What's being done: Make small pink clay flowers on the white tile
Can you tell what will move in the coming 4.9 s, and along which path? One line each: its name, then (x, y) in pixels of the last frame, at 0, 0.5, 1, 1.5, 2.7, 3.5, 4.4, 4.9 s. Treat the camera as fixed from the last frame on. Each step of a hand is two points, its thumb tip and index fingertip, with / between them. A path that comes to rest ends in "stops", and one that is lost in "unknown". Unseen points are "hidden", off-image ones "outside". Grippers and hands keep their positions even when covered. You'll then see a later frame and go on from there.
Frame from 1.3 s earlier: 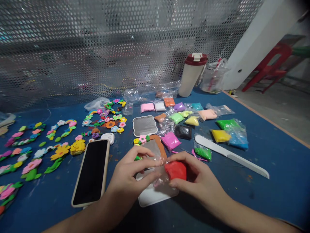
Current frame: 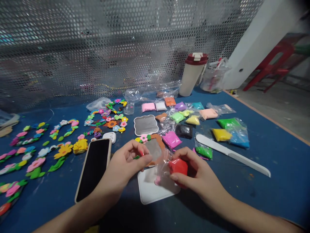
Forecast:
clear bag of red clay: (177, 168) (178, 168) (177, 167) (176, 190) (201, 135) stops
small lump of pink clay: (157, 181) (157, 181) (157, 181) (157, 181) (157, 181) (164, 170) stops
left hand: (152, 153)/(146, 157) (150, 152)/(152, 152) (163, 173)/(156, 183) (164, 180)/(158, 195) (154, 175)/(162, 173) (156, 171)/(160, 174) (155, 171)/(154, 178) (154, 173)/(153, 181)
right hand: (170, 175)/(173, 164) (169, 175)/(176, 163) (168, 175)/(172, 157) (171, 168)/(171, 176) (199, 125)/(201, 115) (164, 172)/(162, 171) (172, 172)/(176, 178) (165, 172)/(166, 172)

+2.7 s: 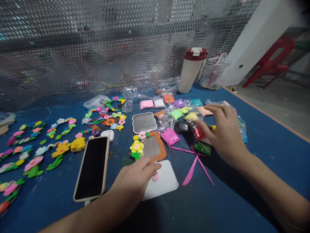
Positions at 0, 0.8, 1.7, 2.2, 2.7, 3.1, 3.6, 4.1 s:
small lump of pink clay: (155, 177) (161, 167) (162, 170) (163, 168) (160, 170) (159, 172) hidden hidden
left hand: (151, 172)/(159, 170) (153, 168)/(158, 171) (153, 168)/(152, 175) (152, 170)/(151, 178) (152, 172)/(150, 179) (152, 171)/(150, 177) (150, 175)/(159, 168) (137, 179)/(147, 181)
right hand: (197, 121)/(199, 112) (161, 169)/(159, 169) (168, 169)/(173, 175) (162, 169)/(163, 169) (159, 172)/(157, 173) (158, 173)/(156, 176) (160, 170)/(160, 179) (165, 158)/(164, 167)

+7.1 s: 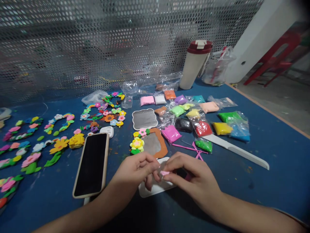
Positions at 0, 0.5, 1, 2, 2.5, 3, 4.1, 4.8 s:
small lump of pink clay: (165, 173) (161, 174) (147, 163) (155, 161) (160, 170) (158, 172) (145, 153) (154, 164)
left hand: (161, 165)/(159, 171) (166, 178)/(163, 182) (156, 162)/(155, 170) (158, 155)/(154, 165) (165, 160)/(156, 172) (165, 174)/(162, 182) (152, 153)/(154, 154) (162, 163)/(157, 162)
right hand: (164, 174)/(165, 175) (164, 175)/(169, 177) (166, 168)/(169, 172) (164, 171)/(162, 173) (163, 173)/(164, 173) (168, 178)/(161, 175) (162, 174)/(159, 177) (163, 179)/(157, 174)

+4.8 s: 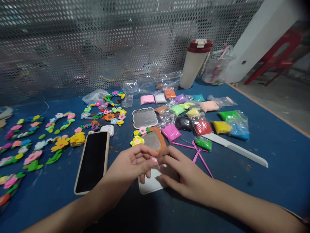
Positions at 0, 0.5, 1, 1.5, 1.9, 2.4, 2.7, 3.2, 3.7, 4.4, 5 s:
small lump of pink clay: (154, 161) (160, 163) (166, 165) (162, 167) (166, 161) (166, 168) (163, 161) (165, 160) (171, 154) (164, 165) (162, 166)
left hand: (162, 159)/(157, 159) (157, 159)/(156, 149) (164, 168)/(163, 183) (166, 170)/(166, 179) (166, 170)/(167, 174) (167, 176)/(167, 186) (168, 176)/(168, 174) (171, 176)/(171, 170) (169, 176)/(167, 177) (165, 166)/(166, 181) (162, 165)/(162, 181)
right hand: (163, 176)/(157, 170) (162, 165)/(160, 166) (167, 160)/(168, 167) (164, 168)/(158, 166) (171, 155)/(168, 152) (170, 155)/(167, 161) (164, 164)/(160, 157) (168, 158)/(165, 148) (172, 154)/(172, 154) (175, 162)/(165, 156) (178, 167)/(160, 159)

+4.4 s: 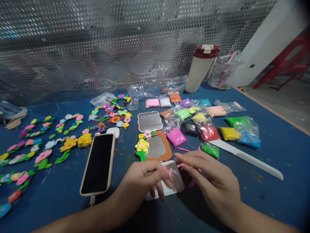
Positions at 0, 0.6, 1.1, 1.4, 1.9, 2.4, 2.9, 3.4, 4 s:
small lump of pink clay: (171, 171) (169, 172) (168, 167) (168, 165) (171, 185) (169, 174) (167, 176) (170, 170) hidden
left hand: (172, 172)/(173, 188) (168, 172)/(168, 187) (171, 175)/(177, 191) (170, 165)/(178, 181) (175, 189)/(177, 208) (171, 177)/(170, 198) (175, 182)/(163, 189) (162, 162)/(160, 185) (170, 184)/(159, 201)
right hand: (181, 169)/(172, 162) (185, 175)/(167, 165) (173, 181)/(163, 173) (181, 169)/(171, 165) (175, 179)/(166, 180) (173, 167)/(175, 175) (171, 175)/(169, 176) (174, 179)/(175, 184) (172, 192)/(178, 195)

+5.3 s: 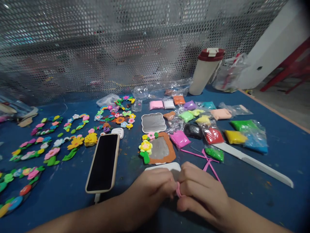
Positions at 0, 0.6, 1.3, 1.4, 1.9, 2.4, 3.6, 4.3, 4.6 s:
small lump of pink clay: (178, 190) (180, 193) (177, 161) (176, 154) (170, 171) (183, 179) (161, 163) (159, 154) (159, 157)
left hand: (174, 177)/(170, 199) (175, 183)/(167, 209) (169, 162)/(182, 186) (166, 156)/(183, 172) (174, 166)/(170, 175) (183, 194)/(195, 194) (165, 157)/(164, 170) (166, 156)/(167, 153) (164, 155)/(165, 168)
right hand: (182, 206)/(181, 202) (182, 201)/(185, 204) (179, 168)/(175, 169) (178, 164)/(172, 159) (171, 178)/(162, 160) (172, 185)/(168, 171) (175, 166)/(172, 153) (179, 162)/(174, 152) (179, 162)/(174, 153)

